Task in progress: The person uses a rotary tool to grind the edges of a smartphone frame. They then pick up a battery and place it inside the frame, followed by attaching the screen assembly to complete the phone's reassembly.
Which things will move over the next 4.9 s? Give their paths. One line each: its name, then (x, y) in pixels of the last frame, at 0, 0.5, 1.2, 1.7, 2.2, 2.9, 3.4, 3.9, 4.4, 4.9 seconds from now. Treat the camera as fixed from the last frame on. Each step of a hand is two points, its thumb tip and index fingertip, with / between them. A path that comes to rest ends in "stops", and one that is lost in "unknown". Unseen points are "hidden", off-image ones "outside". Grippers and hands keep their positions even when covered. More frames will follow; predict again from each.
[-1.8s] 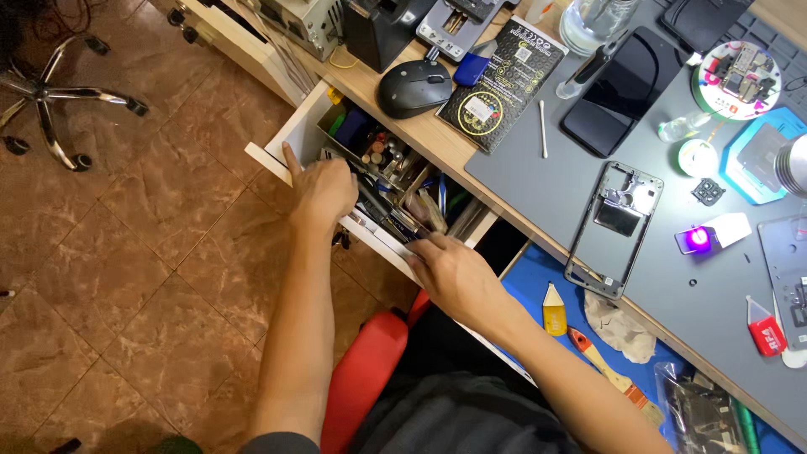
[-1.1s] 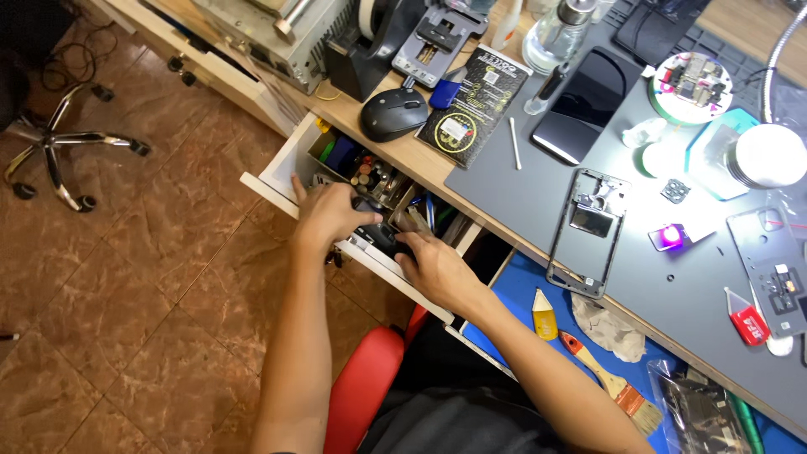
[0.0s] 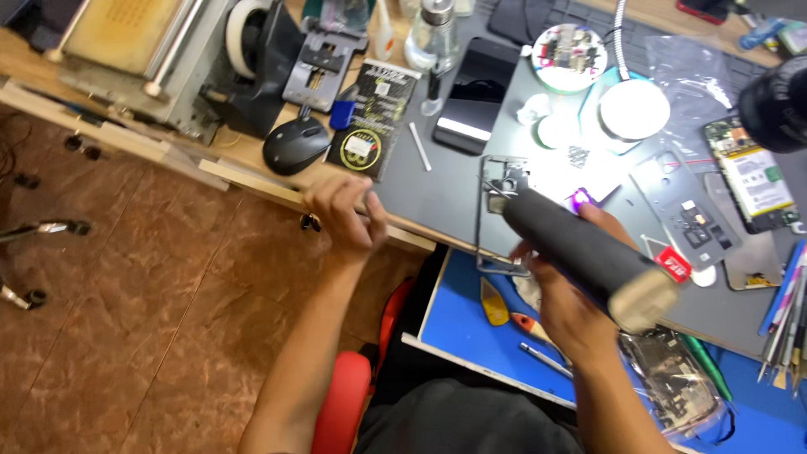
black rotary tool: (583, 256) (596, 313) (601, 315) (599, 306) (596, 317) (602, 314) (610, 315) (593, 311) (583, 305) (579, 306)
black smartphone frame: (504, 214) (504, 214) (501, 208) (489, 218) (480, 202) (488, 200) (507, 215) (497, 210) (474, 216) (472, 216)
left hand: (374, 200)/(364, 182) (543, 233)/(485, 171) (515, 241)/(494, 173) (438, 266)/(421, 249) (468, 214)/(466, 190) (457, 202)/(483, 180) (476, 212)/(507, 182) (466, 208)/(496, 177) (443, 207)/(470, 186) (442, 209)/(467, 190)
right hand: (524, 258)/(565, 210) (659, 435)/(607, 299) (607, 333)/(604, 289) (612, 308)/(598, 280) (611, 313)/(599, 289) (614, 314)/(602, 290) (617, 317)/(617, 295) (598, 311)/(599, 290) (582, 306)/(595, 278) (575, 306)/(596, 281)

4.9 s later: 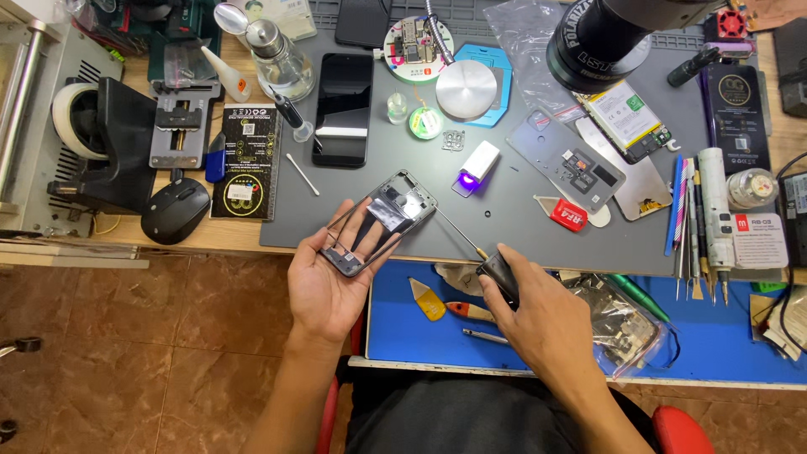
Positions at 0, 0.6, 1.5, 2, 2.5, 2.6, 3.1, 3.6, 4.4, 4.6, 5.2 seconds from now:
black rotary tool: (501, 277) (481, 290) (500, 283) (516, 252) (484, 264) (478, 267) (496, 285) (486, 289) (469, 296) (473, 294) (467, 301)
black smartphone frame: (375, 223) (373, 224) (377, 225) (395, 255) (378, 236) (370, 240) (339, 164) (356, 155) (353, 159) stops
left hand: (328, 230)/(351, 203) (330, 231)/(352, 201) (354, 249)/(374, 199) (343, 291)/(382, 252) (411, 310)/(375, 264) (440, 302)/(397, 225) (363, 195)/(384, 153) (331, 181)/(406, 142) (326, 183)/(398, 144) stops
right hand: (485, 282)/(502, 252) (466, 296)/(481, 262) (486, 289)/(501, 255) (477, 258)/(498, 244) (455, 249)/(465, 234) (448, 254)/(459, 236) (485, 289)/(478, 257) (471, 296)/(476, 264) (455, 304)/(459, 269) (455, 302)/(462, 268) (452, 309)/(457, 276)

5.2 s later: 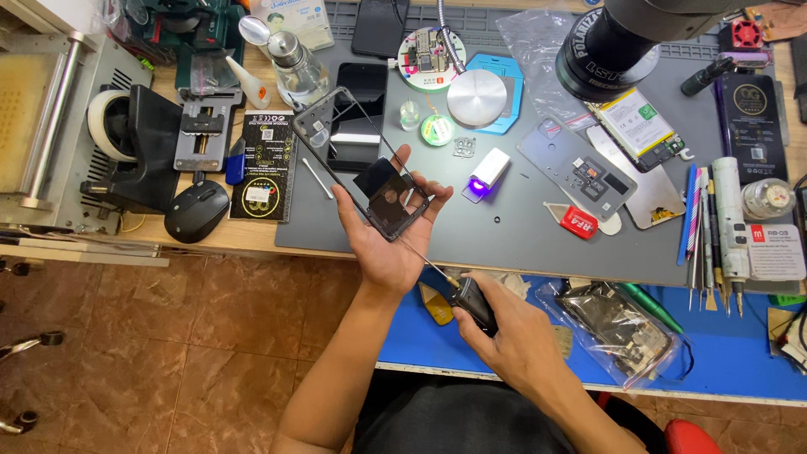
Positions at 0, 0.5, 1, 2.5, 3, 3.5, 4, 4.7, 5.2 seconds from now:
black rotary tool: (475, 305) (470, 307) (471, 307) (487, 261) (484, 264) (485, 268) (483, 270) (489, 257) (493, 254)
black smartphone frame: (361, 164) (364, 165) (359, 165) (414, 176) (411, 176) (409, 175) (407, 174) (415, 177) (417, 180)
left hand: (334, 187)/(405, 151) (336, 186)/(408, 151) (336, 189)/(404, 150) (378, 172)/(454, 191) (376, 170)/(451, 191) (373, 170)/(446, 190) (370, 170)/(443, 188) (378, 173)/(451, 186) (380, 176)/(451, 186)
right hand: (460, 313)/(466, 280) (456, 316)/(462, 284) (458, 317)/(464, 282) (471, 277)/(478, 236) (469, 280)/(474, 241) (470, 284)/(472, 246) (468, 286)/(471, 248) (473, 274)/(480, 233) (476, 270)/(483, 231)

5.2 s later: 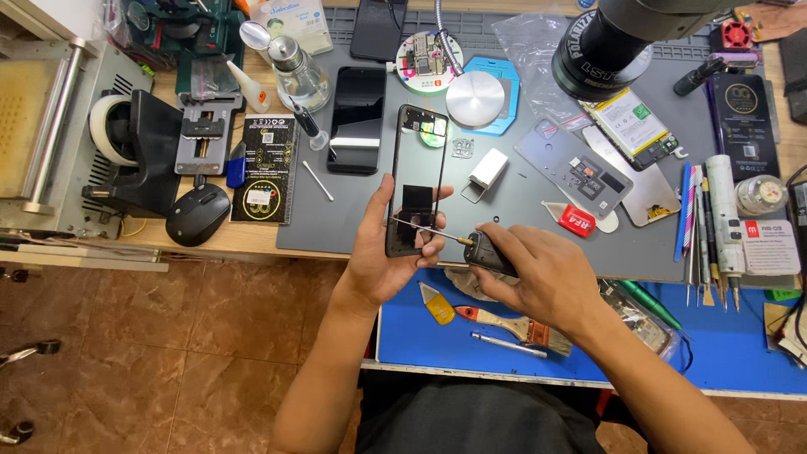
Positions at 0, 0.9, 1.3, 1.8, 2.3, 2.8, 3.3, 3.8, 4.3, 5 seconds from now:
black rotary tool: (492, 253) (509, 206) (506, 211) (493, 226) (485, 241) (484, 249) (483, 254) (494, 253) (532, 233) (513, 253)
black smartphone frame: (416, 182) (422, 200) (423, 202) (417, 199) (411, 197) (408, 197) (407, 197) (396, 197) (390, 219) (385, 213)
left hand: (380, 177)/(450, 186) (382, 195)/(455, 211) (384, 196)/(456, 212) (375, 193)/(451, 207) (355, 190)/(445, 203) (359, 189)/(443, 203) (359, 189)/(443, 202) (344, 193)/(436, 184) (348, 200)/(435, 203) (343, 196)/(427, 194)
right hand: (476, 270)/(482, 231) (488, 213)/(506, 176) (486, 220)/(502, 185) (476, 240)/(487, 203) (471, 256)/(477, 218) (471, 265)/(473, 227) (471, 269)/(471, 231) (473, 264)/(477, 222) (511, 243)/(527, 199) (496, 270)/(504, 228)

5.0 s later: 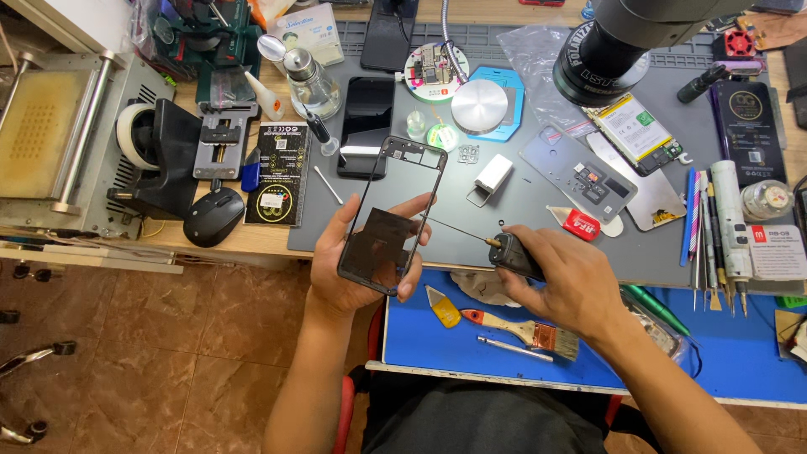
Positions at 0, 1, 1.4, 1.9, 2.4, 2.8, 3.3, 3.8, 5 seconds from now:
black rotary tool: (517, 256) (525, 248) (518, 255) (520, 255) (518, 261) (511, 267) (509, 270) (505, 274) (499, 279)
left hand: (352, 199)/(432, 198) (352, 200)/(434, 201) (350, 199)/(432, 198) (349, 200)/(431, 199) (348, 198)/(432, 200) (346, 198)/(428, 196) (350, 198)/(425, 193) (351, 198)/(417, 183) (350, 196)/(399, 172)
right hand: (500, 273)/(507, 231) (507, 261)/(518, 222) (502, 271)/(510, 229) (506, 267)/(512, 229) (503, 275)/(509, 237) (497, 282)/(503, 242) (495, 287)/(497, 247) (492, 290)/(494, 251) (486, 296)/(485, 258)

